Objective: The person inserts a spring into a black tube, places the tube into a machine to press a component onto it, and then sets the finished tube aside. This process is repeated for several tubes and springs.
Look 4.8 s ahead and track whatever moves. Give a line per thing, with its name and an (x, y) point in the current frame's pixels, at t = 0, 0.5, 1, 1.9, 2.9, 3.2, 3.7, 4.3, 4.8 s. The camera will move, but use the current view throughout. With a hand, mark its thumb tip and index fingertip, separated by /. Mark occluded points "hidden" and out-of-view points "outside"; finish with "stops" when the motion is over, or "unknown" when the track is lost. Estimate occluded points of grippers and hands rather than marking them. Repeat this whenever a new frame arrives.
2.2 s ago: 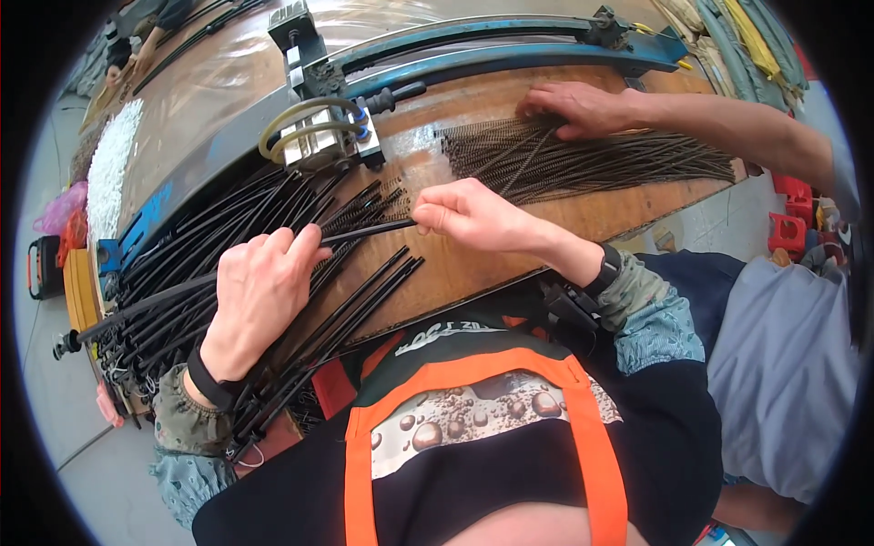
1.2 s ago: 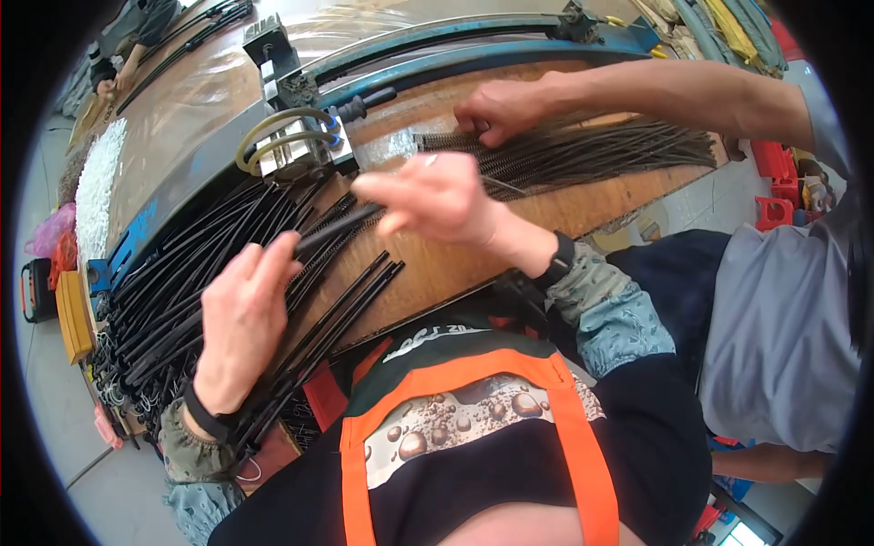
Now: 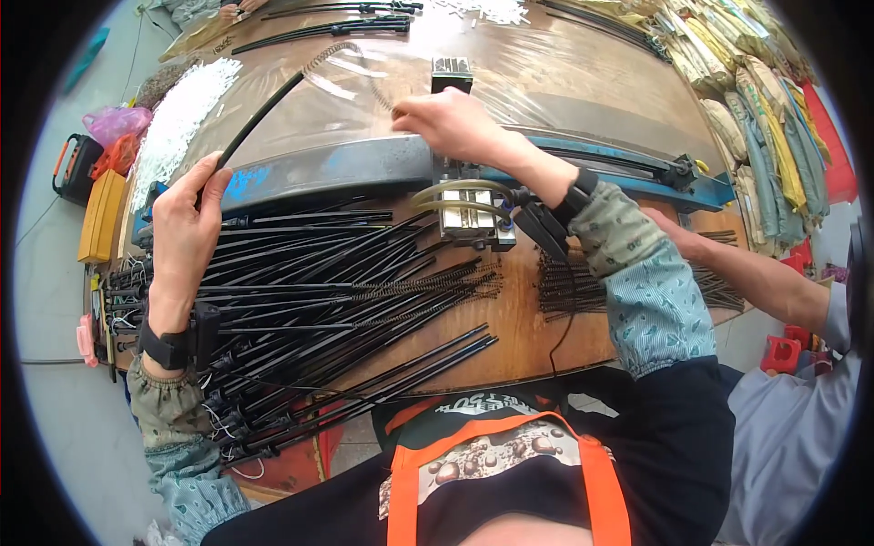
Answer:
black tube with end fitting: (184, 198) (314, 141) (309, 148) (315, 152) hidden hidden hidden (351, 61) (351, 61)
long metal coil spring: (371, 79) (522, 136) (531, 142) hidden hidden hidden hidden hidden hidden
black tube with end fitting: (376, 399) (376, 399) (376, 399) (376, 399) (365, 400) (387, 408) (460, 343) (507, 197) (476, 208)
long metal coil spring: hidden hidden hidden hidden (600, 295) (606, 296) (624, 312) (652, 259) (640, 250)
left hand: (226, 172)/(219, 154) (382, 138)/(381, 132) (417, 137)/(402, 139) (409, 138)/(399, 141) (444, 370)/(438, 365) (487, 367)/(487, 359) (505, 346)/(523, 334) (543, 227)/(577, 210) (525, 234)/(559, 216)
right hand: (403, 125)/(403, 119) (593, 147)/(595, 147) (579, 146)/(584, 149) (536, 207)/(536, 189) (557, 307)/(557, 297) (549, 324)/(548, 313) (571, 317)/(582, 292) (626, 256)/(635, 237) (616, 234)/(631, 218)

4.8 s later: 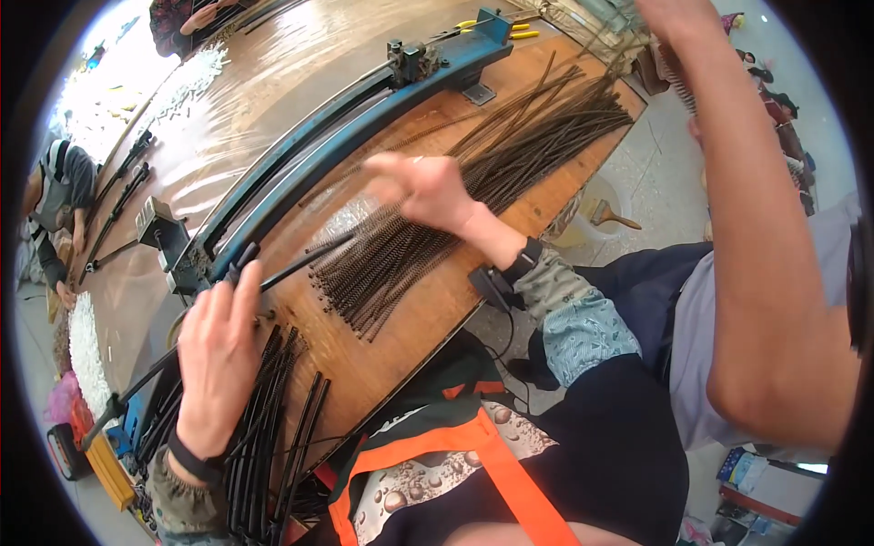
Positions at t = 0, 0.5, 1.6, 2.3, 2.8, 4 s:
black tube with end fitting: (198, 334) (167, 391) (95, 421) (126, 431) (110, 415) (141, 343)
long metal coil spring: (403, 184) (301, 253) (132, 195) (113, 271) (105, 260) (243, 193)
left hand: (242, 315)/(251, 274) (189, 382)/(193, 341) (100, 406)/(86, 389) (122, 416)/(112, 407) (106, 393)/(98, 383) (173, 285)/(174, 287)
right hand: (363, 197)/(360, 170) (293, 272)/(286, 254) (219, 234)/(213, 221) (166, 279)/(163, 272) (171, 269)/(175, 263) (302, 136)/(291, 129)

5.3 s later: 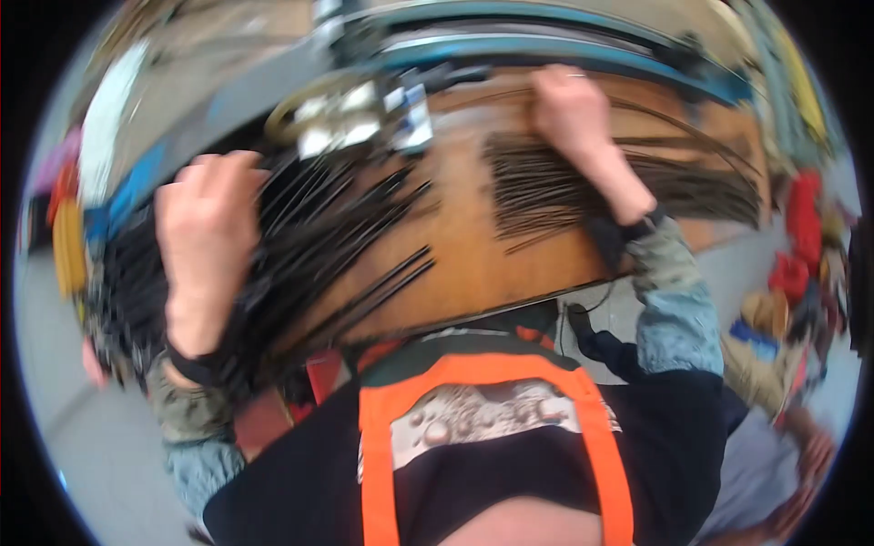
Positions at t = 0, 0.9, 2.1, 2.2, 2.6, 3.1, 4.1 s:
black tube with end fitting: (335, 332) (322, 347) (327, 371) (326, 368) (323, 369) (263, 347) (277, 99)
long metal coil spring: hidden (560, 238) (553, 211) (550, 202) (554, 199) (526, 231) (623, 111)
left hand: (255, 185)/(251, 171) (376, 314)/(372, 299) (430, 326)/(417, 330) (432, 321)/(418, 328) (444, 315)/(433, 317) (402, 305)/(396, 300) (378, 86)/(444, 50)
right hand: (534, 95)/(533, 88) (483, 240)/(464, 223) (488, 275)/(480, 255) (488, 273)/(477, 255) (494, 265)/(468, 262) (468, 253)/(458, 246) (550, 90)/(567, 59)

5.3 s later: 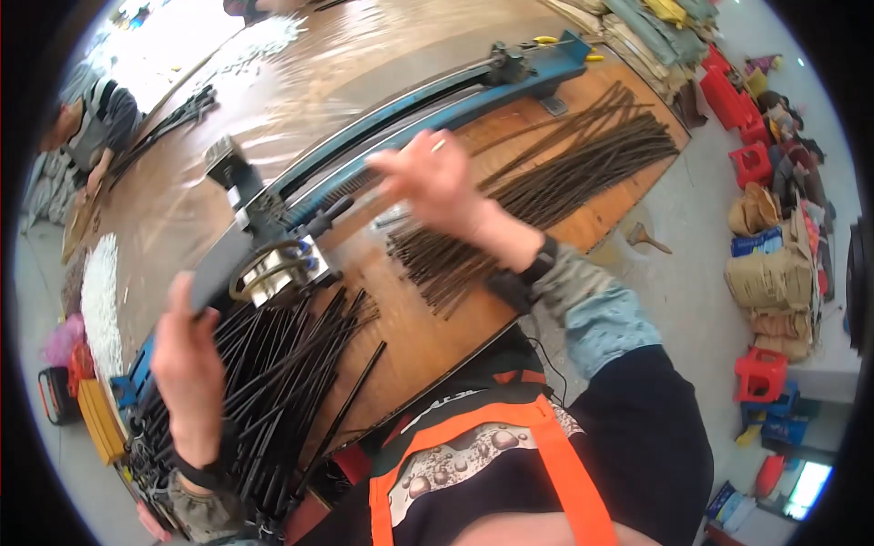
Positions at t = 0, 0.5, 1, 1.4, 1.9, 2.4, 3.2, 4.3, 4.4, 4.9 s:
black tube with end fitting: (184, 321) (133, 370) (145, 368) (145, 362) (186, 279) (189, 280) (205, 264) hidden hidden (151, 226)
long metal coil spring: (362, 184) (163, 153) (156, 170) (162, 216) (322, 159) (330, 154) hidden hidden hidden hidden
black tube with end fitting: hidden (193, 429) (193, 429) (193, 429) hidden hidden hidden (226, 412) (219, 421) (214, 443)
long metal coil spring: hidden (311, 352) (311, 352) (311, 352) hidden hidden hidden (307, 344) (302, 350) (299, 369)
left hand: (204, 308)/(199, 271) (127, 362)/(115, 348) (141, 357)/(129, 345) (141, 352)/(130, 340) (219, 244)/(215, 244) (236, 228)/(229, 239) (225, 234)/(221, 239) (241, 396)/(232, 392) (239, 393)/(229, 387) (237, 429)/(232, 414)
right hand: (385, 179)/(374, 160) (225, 199)/(224, 198) (219, 210)/(217, 206) (219, 229)/(221, 222) (396, 104)/(398, 103) (396, 110)/(398, 107) (359, 211)/(348, 197) (340, 357)/(326, 357) (331, 362)/(316, 363) (352, 345)/(339, 338)

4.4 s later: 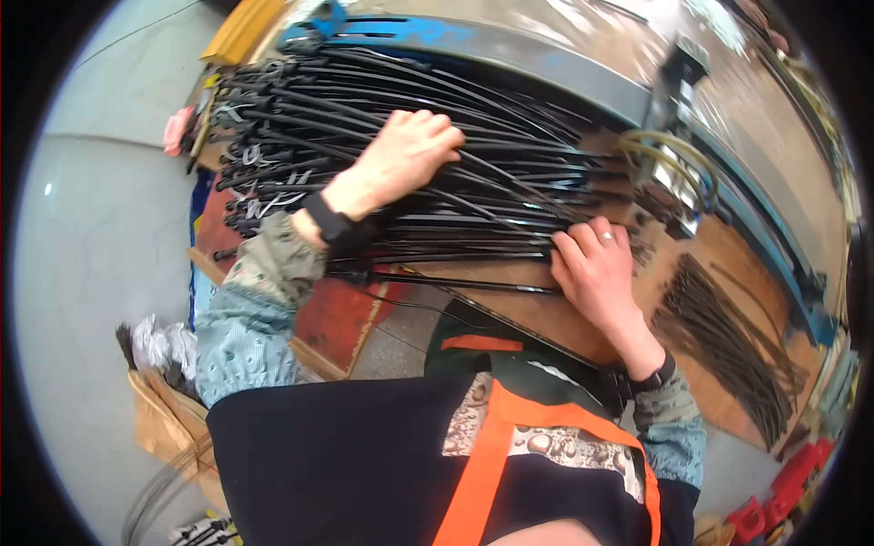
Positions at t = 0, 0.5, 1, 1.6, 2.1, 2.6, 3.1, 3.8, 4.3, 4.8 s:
black tube with end fitting: (403, 143) (372, 149) outside (417, 18) (524, 22) (514, 25) (558, 38) (594, 23) hidden hidden
long metal coil spring: (574, 216) (564, 226) (706, 18) (664, 74) (738, 170) (733, 167) hidden hidden hidden hidden
black tube with end fitting: (417, 280) (417, 280) (417, 280) (417, 280) (417, 280) (417, 280) (417, 280) (417, 280) (462, 280) (542, 309)
long metal coil spring: hidden hidden hidden hidden hidden hidden hidden hidden (736, 331) (725, 352)
left hand: (453, 152)/(457, 138) (413, 170)/(435, 157) outside (469, 31)/(498, 12) (642, 85)/(622, 76) (645, 88)/(631, 81) (623, 76)/(617, 74) (604, 35)/(610, 31) (548, 294)/(558, 280) (606, 317)/(628, 298)
right hand: (562, 248)/(559, 234) (594, 263)/(594, 247) (684, 96)/(682, 88) (712, 128)/(716, 129) (772, 209)/(774, 212) (767, 207)/(771, 210) (730, 229)/(739, 207) (710, 267)/(711, 256) (718, 266)/(721, 262) (670, 327)/(676, 311)

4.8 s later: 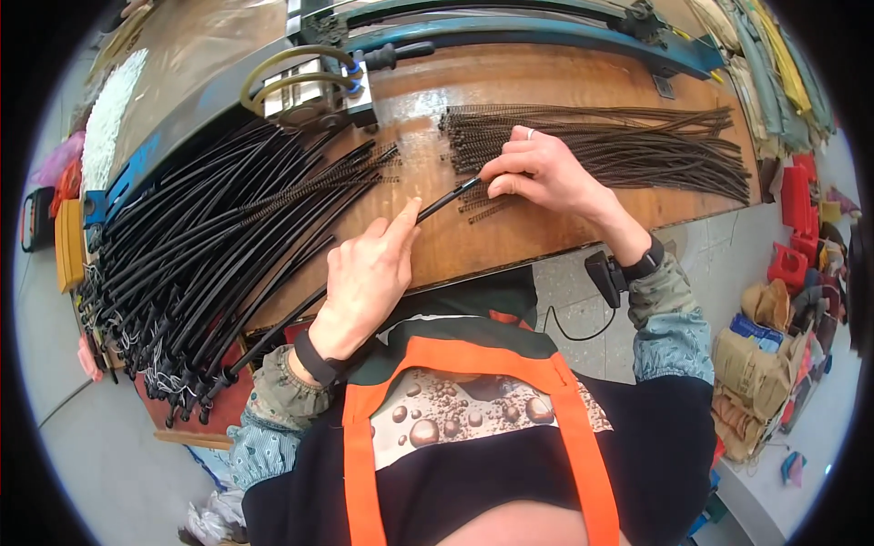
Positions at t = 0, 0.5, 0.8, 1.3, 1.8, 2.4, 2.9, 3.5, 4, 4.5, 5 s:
black tube with end fitting: (335, 284) (301, 301) (306, 167) (354, 47) (358, 45) (269, 52) (176, 137) (202, 210) (121, 162) (104, 221) (118, 190)
long metal coil spring: (580, 157) (548, 175) (578, 106) (647, 100) (610, 77) (546, 55) (481, 61) (432, 95) outside outside (202, 21)
left hand: (409, 235)/(414, 202) (416, 242)/(422, 225) (445, 132)/(477, 105) (490, 58)/(538, 42) (445, 49)/(515, 18) (361, 25)/outside (247, 99)/(288, 46) (252, 173)/(276, 126) (136, 134)/(134, 101) (98, 197)/(93, 185) (117, 160)/(113, 150)
right hand: (494, 185)/(488, 167) (489, 199)/(456, 177) (566, 117)/(578, 86) (612, 85)/(626, 65) (655, 75)/(657, 78) (565, 89)/(569, 61) (474, 68)/(473, 41) (372, 105)/(367, 79) (467, 33)/(458, 11) (289, 0)/outside (278, 29)/(282, 24)

